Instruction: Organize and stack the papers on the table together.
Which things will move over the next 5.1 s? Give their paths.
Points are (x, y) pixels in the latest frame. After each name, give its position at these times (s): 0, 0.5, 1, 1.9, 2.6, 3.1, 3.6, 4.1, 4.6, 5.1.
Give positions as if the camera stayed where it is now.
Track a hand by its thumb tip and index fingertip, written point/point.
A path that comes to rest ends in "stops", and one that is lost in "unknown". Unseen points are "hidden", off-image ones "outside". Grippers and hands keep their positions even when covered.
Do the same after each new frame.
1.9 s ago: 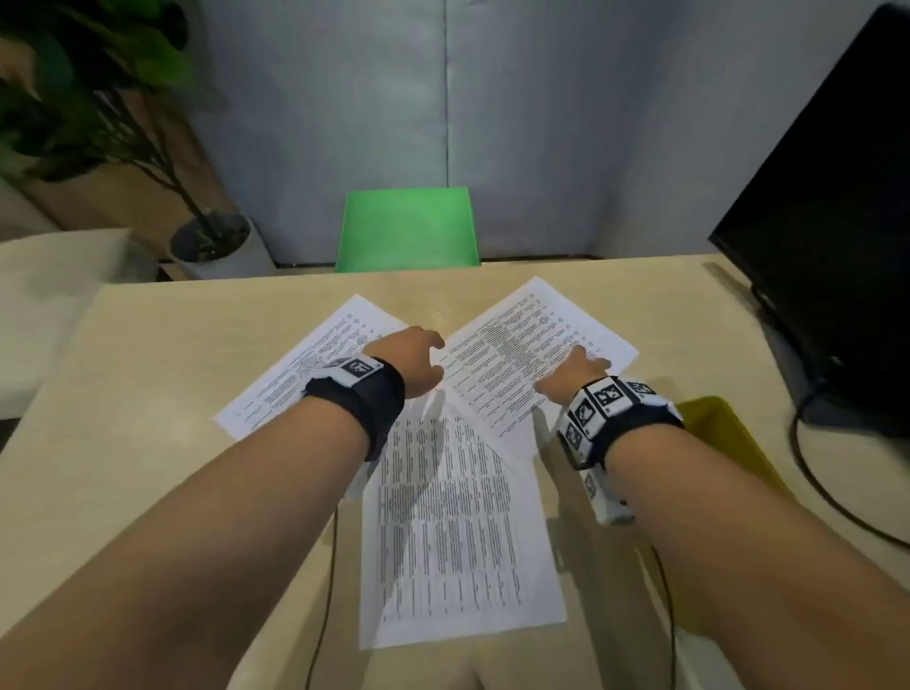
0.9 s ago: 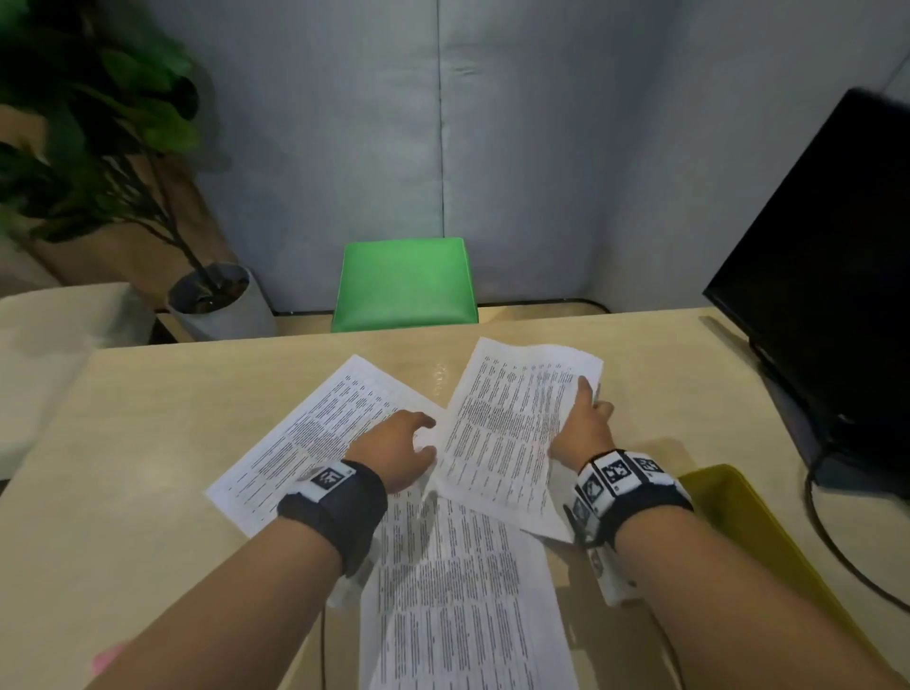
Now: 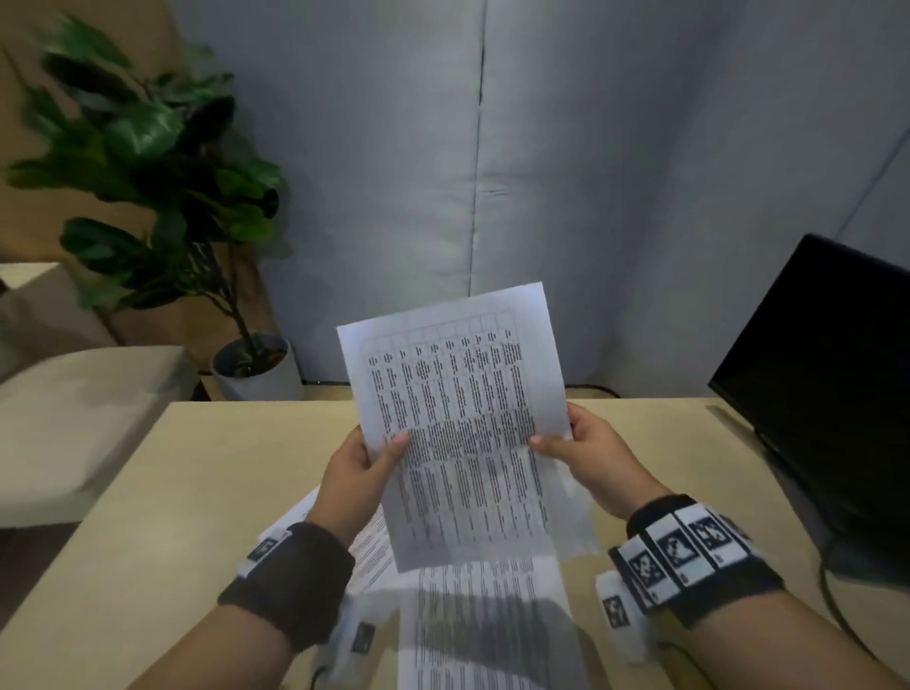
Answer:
printed paper sheet: (462, 430) (404, 524) (394, 550) (413, 514) (312, 427) (329, 418) hidden hidden hidden hidden
printed paper sheet: (483, 626) (483, 626) (506, 676) (534, 500) (415, 501) (425, 486) (380, 488) (320, 525) (326, 514) (341, 511)
printed paper sheet: (363, 548) (363, 548) (363, 548) (363, 548) (363, 548) (363, 548) (363, 548) (363, 548) (415, 482) (423, 476)
left hand: (404, 435)/(400, 423) (341, 505)/(343, 484) (331, 535)/(332, 508) (350, 498)/(351, 476) (332, 467)/(330, 458) (359, 459)/(359, 439) (315, 477)/(316, 455) (256, 509)/(259, 501) (264, 504)/(268, 487) (276, 501)/(280, 482)
right hand: (531, 440)/(526, 416) (520, 553)/(529, 536) (501, 609)/(538, 520) (518, 472)/(525, 443) (482, 477)/(470, 441) (458, 456)/(497, 389) (453, 414)/(460, 431) (439, 503)/(471, 480) (427, 527)/(477, 486) (440, 497)/(486, 439)

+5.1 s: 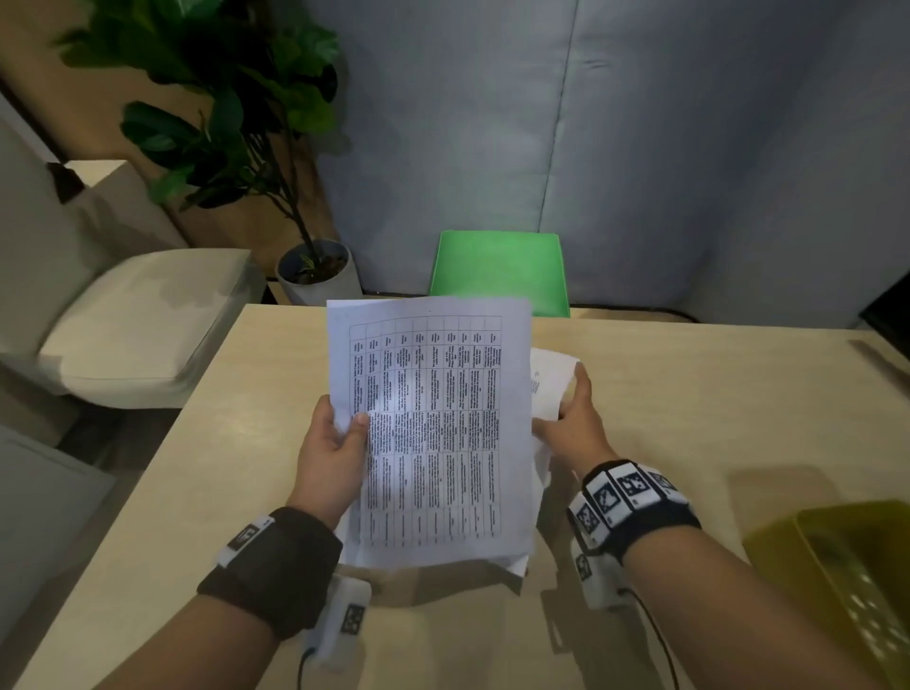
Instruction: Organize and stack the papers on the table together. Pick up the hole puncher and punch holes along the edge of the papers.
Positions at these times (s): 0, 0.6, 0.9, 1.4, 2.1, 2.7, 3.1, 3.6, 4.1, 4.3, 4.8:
printed paper sheet: (434, 431) (480, 387) (469, 384) hidden hidden hidden hidden hidden hidden hidden hidden
printed paper sheet: (547, 405) hidden hidden (775, 455) (654, 429) (632, 461) (620, 463) (502, 464) (285, 411) (234, 430) (165, 481)
pink-handled hole punch: hidden hidden hidden hidden (289, 599) (289, 599) (289, 599) (289, 599) (289, 599) (289, 599) (250, 613)
left hand: (362, 414)/(366, 394) (404, 368)/(407, 356) (446, 363)/(446, 349) (460, 343)/(523, 342) (495, 411)/(487, 382) (489, 433)/(482, 410) (483, 429)/(476, 417) (392, 406)/(397, 404) (232, 379)/(236, 376) (188, 398)/(193, 398) (140, 441)/(146, 439)
right hand: (528, 421)/(581, 363) (719, 343)/(703, 310) (713, 354)/(680, 316) (682, 330)/(678, 304) (656, 395)/(660, 368) (642, 425)/(651, 400) (639, 429)/(640, 399) (567, 412)/(569, 391) (416, 472)/(430, 421) (359, 520)/(370, 470) (270, 640)/(284, 552)

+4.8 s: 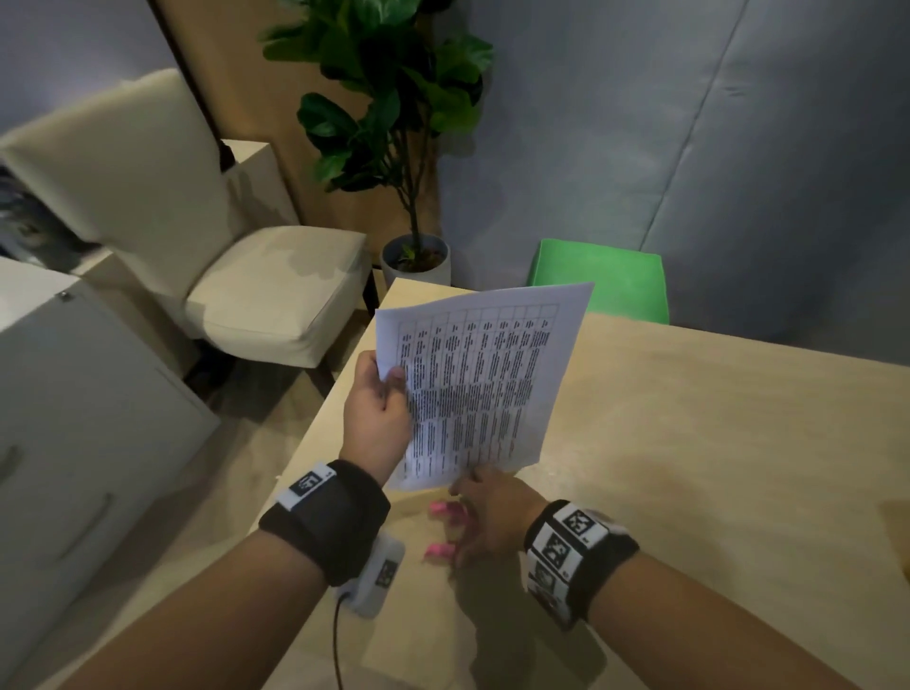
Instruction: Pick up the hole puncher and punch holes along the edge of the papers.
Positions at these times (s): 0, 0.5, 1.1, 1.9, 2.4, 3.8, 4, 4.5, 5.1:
printed paper sheet: (472, 388) (498, 394) (675, 419) (866, 488) (828, 464) (800, 471) (805, 472) (759, 503) (699, 542)
pink-handled hole punch: (449, 529) (482, 520) (811, 388) outside outside outside outside (894, 321) (800, 398)
left hand: (397, 364)/(400, 363) (424, 364)/(430, 362) (605, 366)/(606, 367) (789, 451)/(811, 447) (774, 409)/(791, 401) (756, 400)/(795, 391) (761, 404)/(806, 400) (755, 418)/(773, 414) (699, 459)/(702, 461)
right hand: (454, 558)/(453, 490) (450, 535)/(467, 489) (747, 415)/(738, 345) outside (840, 356)/(847, 308) (894, 259)/outside (872, 270)/(909, 242) (813, 307)/(850, 291) (758, 389)/(787, 378)

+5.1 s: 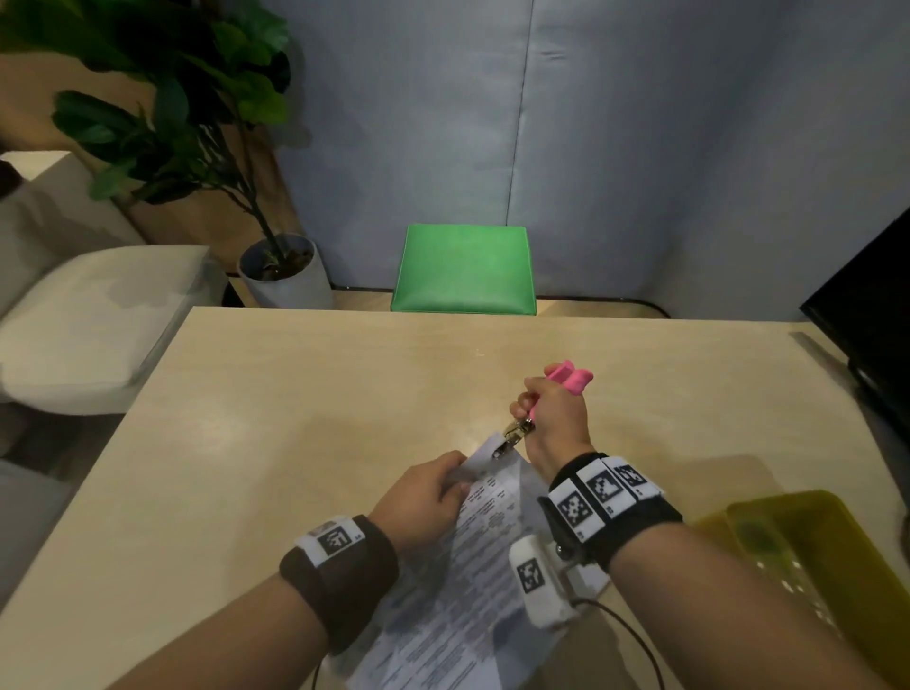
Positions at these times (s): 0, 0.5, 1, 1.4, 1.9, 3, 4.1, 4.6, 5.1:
printed paper sheet: (462, 576) (465, 579) (464, 599) (463, 577) (467, 551) (464, 559) (464, 535) (462, 541) (462, 543)
pink-handled hole punch: (542, 403) (542, 416) (545, 438) (558, 425) (571, 421) (568, 430) (601, 434) (602, 440) (599, 443)
left hand: (470, 479)/(468, 482) (472, 476)/(477, 467) (474, 490)/(473, 476) (469, 474)/(467, 465) (455, 448)/(464, 442) (459, 454)/(472, 442) (430, 433)/(438, 435) stops
right hand: (529, 389)/(547, 375) (533, 402)/(548, 386) (534, 427)/(550, 413) (542, 407)/(563, 396) (549, 397)/(568, 387) (550, 411)/(568, 402) (578, 412)/(595, 398) (582, 422)/(597, 406) (580, 425)/(595, 409)

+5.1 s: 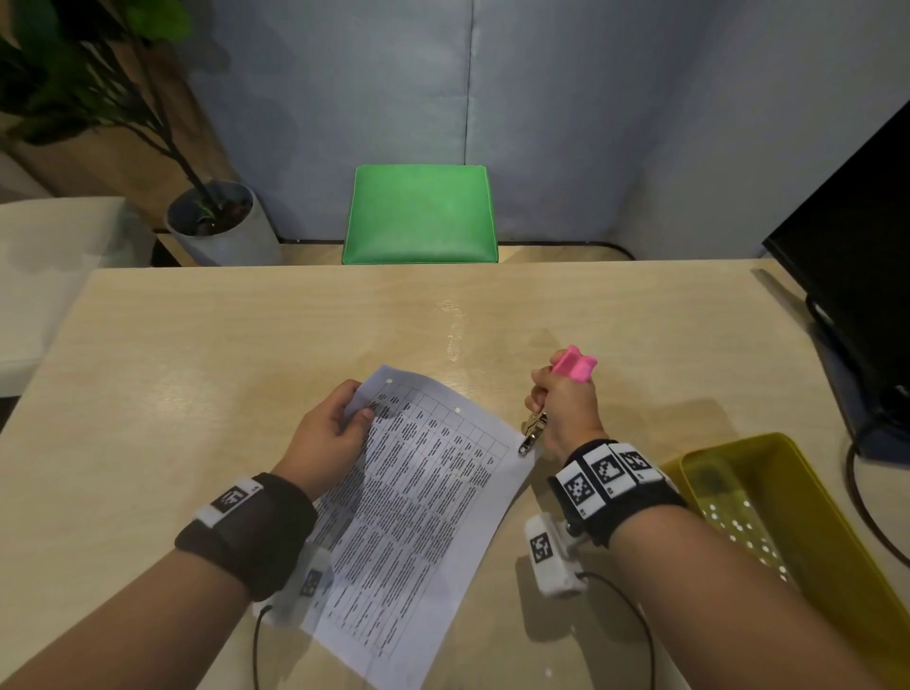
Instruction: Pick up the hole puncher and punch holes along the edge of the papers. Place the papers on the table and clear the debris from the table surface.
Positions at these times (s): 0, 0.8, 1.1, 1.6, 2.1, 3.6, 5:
printed paper sheet: (409, 515) (402, 489) (400, 438) (414, 375) (422, 359) (238, 376) (223, 391)
pink-handled hole punch: (555, 398) (578, 360) (568, 369) (572, 334) (578, 335) (360, 388) (238, 518)
left hand: (370, 409)/(380, 408) (353, 384)/(363, 391) (320, 356)/(327, 362) (305, 358)/(308, 341) (323, 362)/(319, 347) (102, 407)/(105, 384) (128, 446)/(150, 434)
right hand: (535, 381)/(550, 363) (548, 336)/(571, 319) (529, 345)/(539, 322) (527, 331)/(547, 300) (530, 327)/(557, 304) (321, 396)/(320, 381) (188, 574)/(200, 478)

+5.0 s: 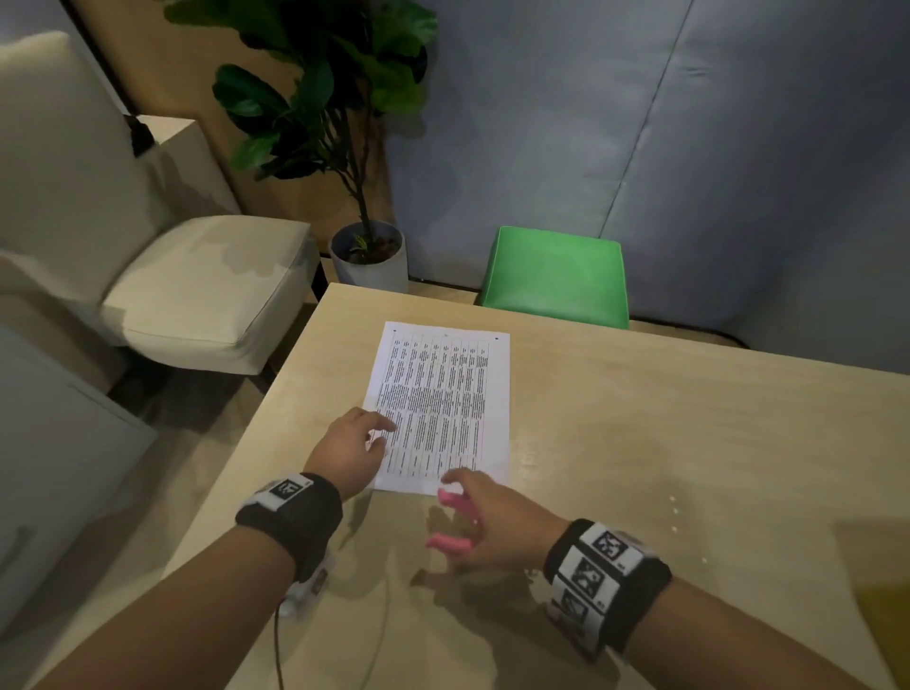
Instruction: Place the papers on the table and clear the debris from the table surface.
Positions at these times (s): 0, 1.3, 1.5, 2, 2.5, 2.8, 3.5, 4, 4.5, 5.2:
pink-handled hole punch: (458, 524) (458, 625) (458, 625) hidden hidden hidden hidden hidden hidden hidden
left hand: (381, 436)/(395, 430) (495, 473)/(498, 450) (578, 486)/(589, 462) (673, 511)/(686, 487) (681, 517)/(682, 501) (658, 504)/(648, 500) (902, 534)/(901, 544) outside outside outside
right hand: (439, 563)/(438, 479) (594, 540)/(587, 515) (683, 538)/(672, 517) (726, 588)/(705, 554) (723, 587)/(701, 553) (723, 562)/(706, 560) outside outside outside outside

